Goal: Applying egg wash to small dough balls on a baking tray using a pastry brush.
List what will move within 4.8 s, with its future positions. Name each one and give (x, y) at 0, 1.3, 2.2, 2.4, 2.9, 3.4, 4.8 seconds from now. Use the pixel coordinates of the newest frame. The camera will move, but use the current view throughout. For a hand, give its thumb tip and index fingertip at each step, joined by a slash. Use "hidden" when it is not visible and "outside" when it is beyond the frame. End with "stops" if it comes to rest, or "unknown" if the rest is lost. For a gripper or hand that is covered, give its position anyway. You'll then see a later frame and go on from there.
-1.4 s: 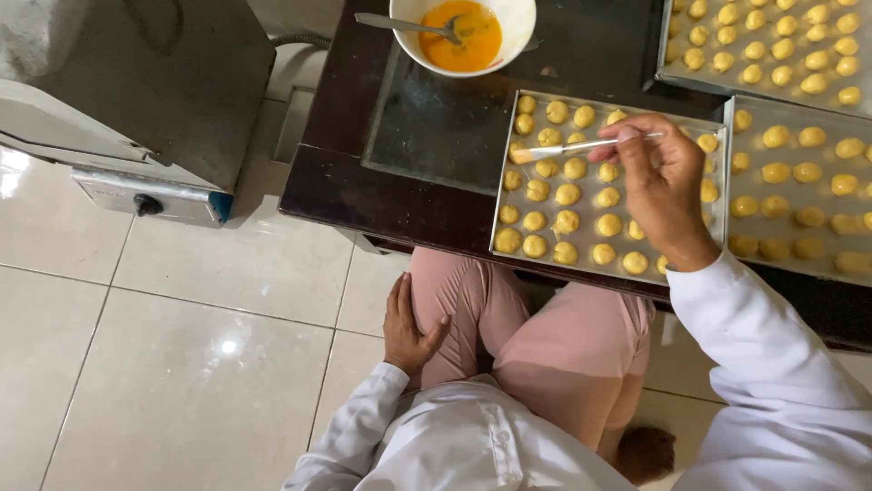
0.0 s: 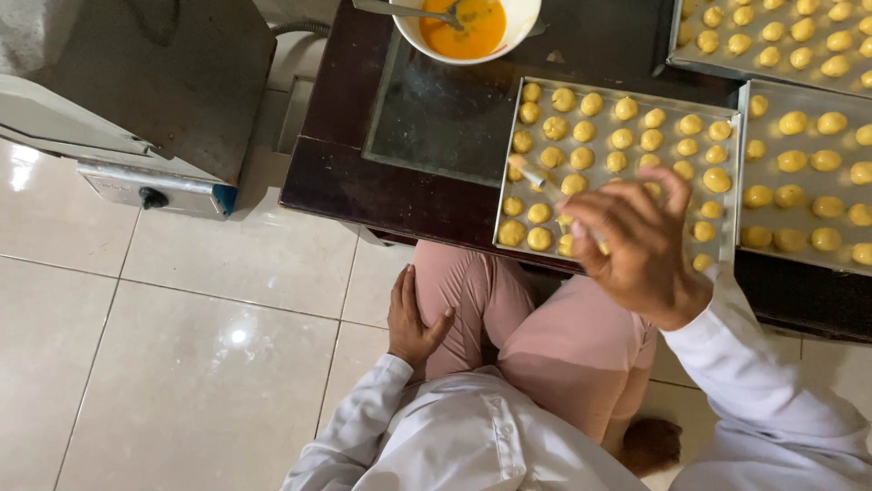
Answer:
small pastry brush with clear handle: (559, 198) (598, 174) (559, 223) (555, 223) (558, 239) (559, 257) (582, 202)
right hand: (576, 221)/(561, 208) (639, 172)/(615, 173) (580, 253)/(566, 242) (568, 245)/(555, 238) (586, 273)/(572, 253) (586, 292)/(573, 277) (624, 184)/(612, 198)

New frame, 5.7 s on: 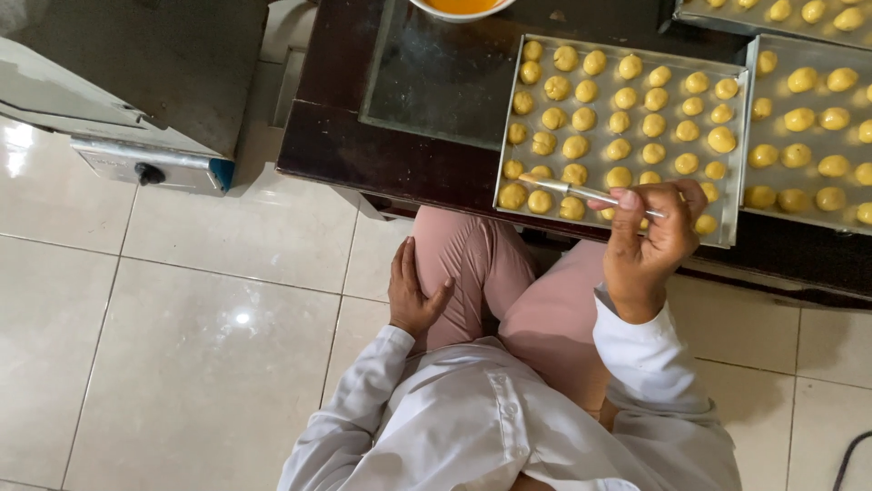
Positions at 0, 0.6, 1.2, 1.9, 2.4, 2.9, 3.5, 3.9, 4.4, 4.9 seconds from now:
small pastry brush with clear handle: (593, 195) (579, 203) (574, 214) (562, 240) (571, 234) (644, 23) outside outside (594, 4) (635, 36)
right hand: (628, 191)/(617, 196) (607, 210)/(598, 209) (611, 220)/(594, 217) (585, 272)/(575, 254) (600, 262)/(587, 249) (690, 32)/(673, 17) outside outside (618, 24)/(603, 14) (657, 48)/(644, 48)

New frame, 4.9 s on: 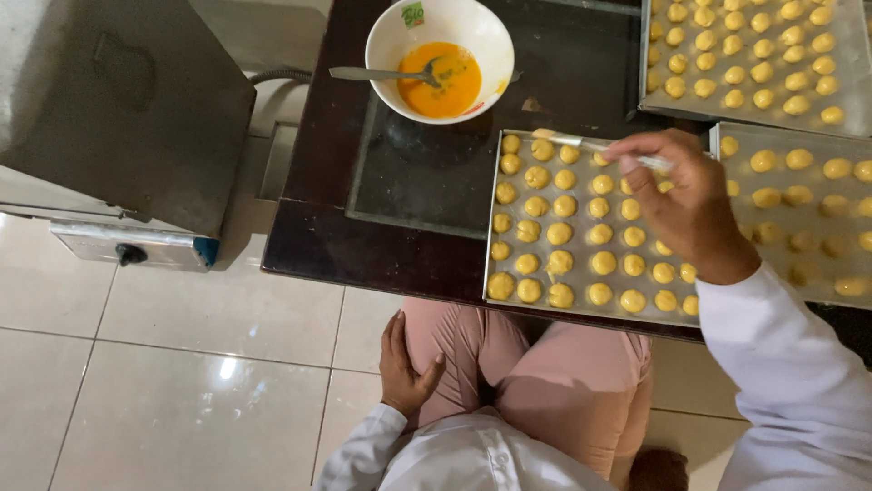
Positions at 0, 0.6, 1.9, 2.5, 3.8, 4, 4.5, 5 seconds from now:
small pastry brush with clear handle: (604, 147) (593, 154) (604, 148) (590, 140) (573, 115) (589, 96) (598, 99) (595, 107)
right hand: (625, 160)/(613, 157) (607, 165)/(597, 165) (622, 155)/(613, 160) (605, 127)/(605, 145) (559, 78)/(583, 107) (585, 48)/(605, 92) (603, 55)/(612, 81) (605, 46)/(603, 82)

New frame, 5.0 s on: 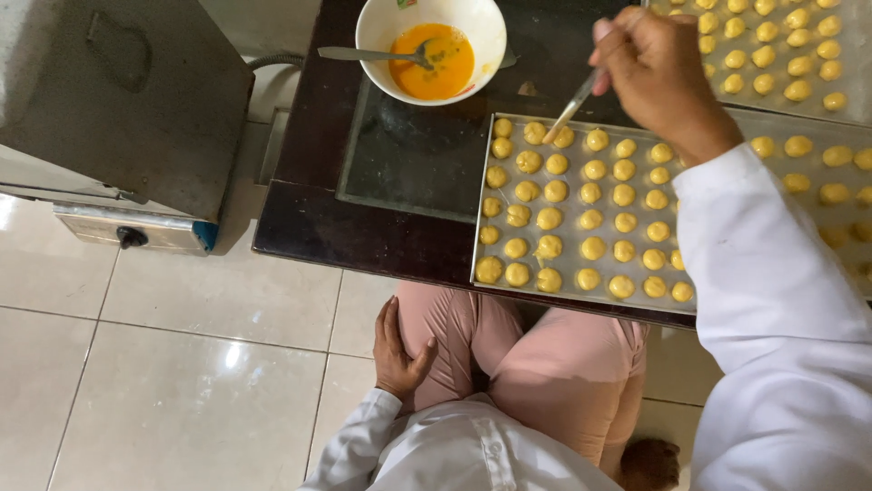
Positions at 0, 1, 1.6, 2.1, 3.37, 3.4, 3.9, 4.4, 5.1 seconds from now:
small pastry brush with clear handle: (586, 89) (575, 87) (579, 109) (579, 124) (578, 142) (578, 137) (574, 128) (582, 161) (591, 176)
right hand: (596, 25)/(594, 63) (567, 61)/(580, 78) (583, 59)/(594, 96) (585, 76)/(593, 111) (579, 110)/(591, 124) (579, 108)/(590, 122) (567, 108)/(588, 119) (589, 156)/(597, 168) (605, 173)/(609, 189)

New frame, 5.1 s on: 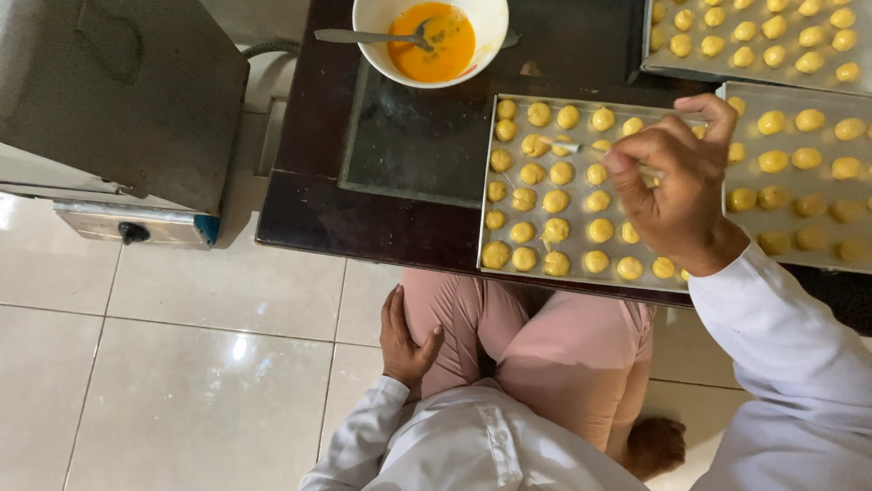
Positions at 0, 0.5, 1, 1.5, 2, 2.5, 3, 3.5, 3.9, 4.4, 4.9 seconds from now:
small pastry brush with clear handle: (599, 154) (588, 123) (599, 129) (590, 178) (592, 195) (603, 174) (589, 181) (588, 172) (577, 160) (603, 125) (592, 122)
right hand: (614, 151)/(618, 168) (596, 94)/(599, 121) (618, 98)/(611, 124) (600, 176)/(609, 171) (602, 207)/(598, 204) (615, 173)/(607, 181) (579, 179)/(594, 183) (562, 157)/(601, 178) (542, 145)/(583, 164) (593, 76)/(619, 123) (591, 68)/(609, 111)

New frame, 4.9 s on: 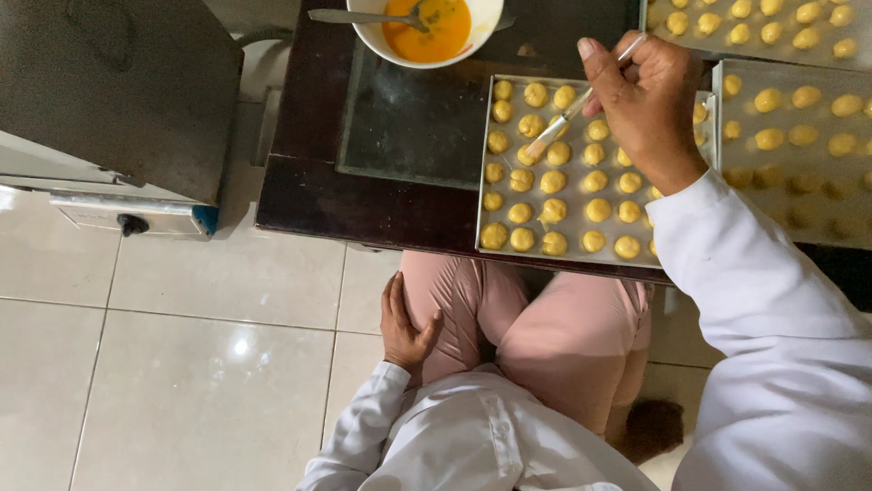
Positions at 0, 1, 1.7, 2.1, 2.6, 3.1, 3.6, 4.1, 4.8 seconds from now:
small pastry brush with clear handle: (585, 98) (584, 188) (585, 177) (589, 187) (581, 179) (569, 165) (596, 170) (575, 164) (562, 213)
right hand: (582, 43)/(601, 87) (595, 184)/(593, 180) (588, 157)/(596, 183) (594, 174)/(603, 191) (579, 145)/(587, 182) (564, 134)/(581, 165) (597, 145)/(610, 165) (575, 144)/(588, 157) (564, 228)/(564, 222)

